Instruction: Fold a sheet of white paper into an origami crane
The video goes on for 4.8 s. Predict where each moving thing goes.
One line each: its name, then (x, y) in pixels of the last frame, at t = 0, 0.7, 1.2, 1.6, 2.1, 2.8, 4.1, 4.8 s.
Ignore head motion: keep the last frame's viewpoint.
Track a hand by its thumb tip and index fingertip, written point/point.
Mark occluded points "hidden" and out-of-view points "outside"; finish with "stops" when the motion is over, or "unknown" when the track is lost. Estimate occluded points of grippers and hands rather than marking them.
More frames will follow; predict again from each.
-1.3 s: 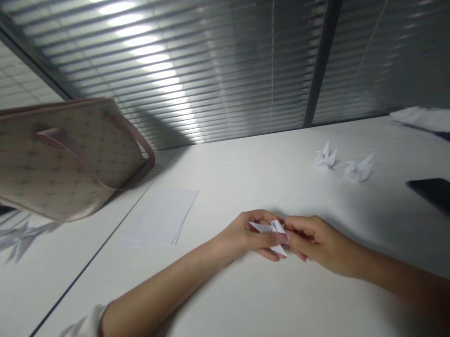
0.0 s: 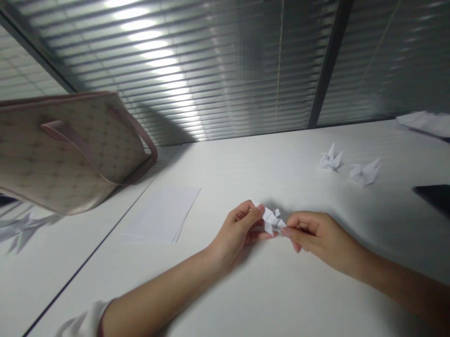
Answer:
white origami paper crane: (273, 221) (271, 221) (277, 226) (278, 232) (280, 253) (271, 230) (276, 223) (275, 226)
left hand: (267, 208)/(265, 220) (265, 208)/(263, 218) (276, 215)/(272, 228) (279, 216)/(273, 227) (285, 235)/(276, 244) (266, 218)/(266, 226) (278, 239)/(274, 231) (278, 239)/(274, 232)
right hand: (281, 230)/(290, 238) (293, 231)/(269, 220) (289, 225)/(292, 217) (287, 228)/(286, 223) (292, 231)/(279, 225) (299, 234)/(296, 227) (291, 230)/(287, 234) (298, 221)/(289, 221)

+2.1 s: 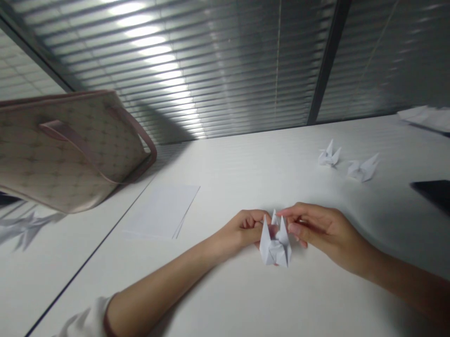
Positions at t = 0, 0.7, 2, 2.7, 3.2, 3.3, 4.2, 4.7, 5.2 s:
white origami paper crane: (276, 248) (267, 226) (273, 220) (271, 223) (277, 231) stops
left hand: (281, 231)/(272, 240) (262, 215)/(262, 222) (275, 235)/(270, 228) (274, 235)/(270, 228) (283, 246)/(270, 245) (284, 247)/(270, 247) (282, 242)/(271, 245) stops
right hand: (288, 227)/(276, 222) (294, 230)/(292, 223) (288, 226)/(283, 230) (294, 218)/(285, 217) (303, 227)/(289, 225) (301, 226)/(288, 228) (289, 228)/(292, 226) (288, 226)/(278, 217) (291, 223)/(288, 228)

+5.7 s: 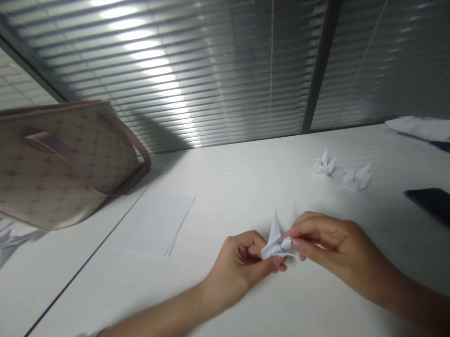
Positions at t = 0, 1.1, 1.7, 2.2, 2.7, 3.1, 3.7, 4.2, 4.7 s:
white origami paper crane: (278, 245) (279, 246) (276, 240) (278, 244) (273, 239) (275, 240) (281, 237) (279, 234) (274, 225)
left hand: (285, 259)/(272, 262) (283, 259)/(275, 265) (284, 257)/(269, 260) (288, 260)/(272, 263) (285, 254)/(273, 258) (287, 257)/(276, 259) (287, 256)/(265, 240) (264, 232)/(264, 257) (257, 218)/(255, 240)
right hand: (292, 243)/(285, 243) (290, 240)/(292, 247) (292, 233)/(287, 239) (290, 235)/(289, 246) (291, 232)/(301, 248) (294, 230)/(296, 243) (294, 227)/(298, 240) (282, 232)/(294, 238) (284, 219)/(296, 232)

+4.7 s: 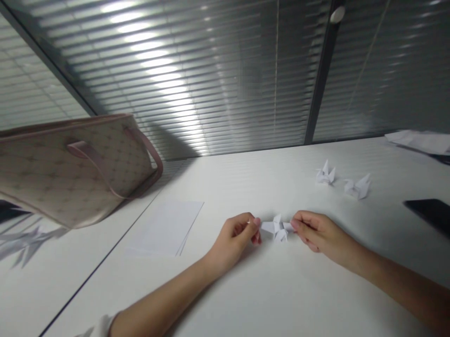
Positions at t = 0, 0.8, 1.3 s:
left hand: (262, 221)/(261, 242) (259, 213)/(255, 234) (256, 210)/(247, 225)

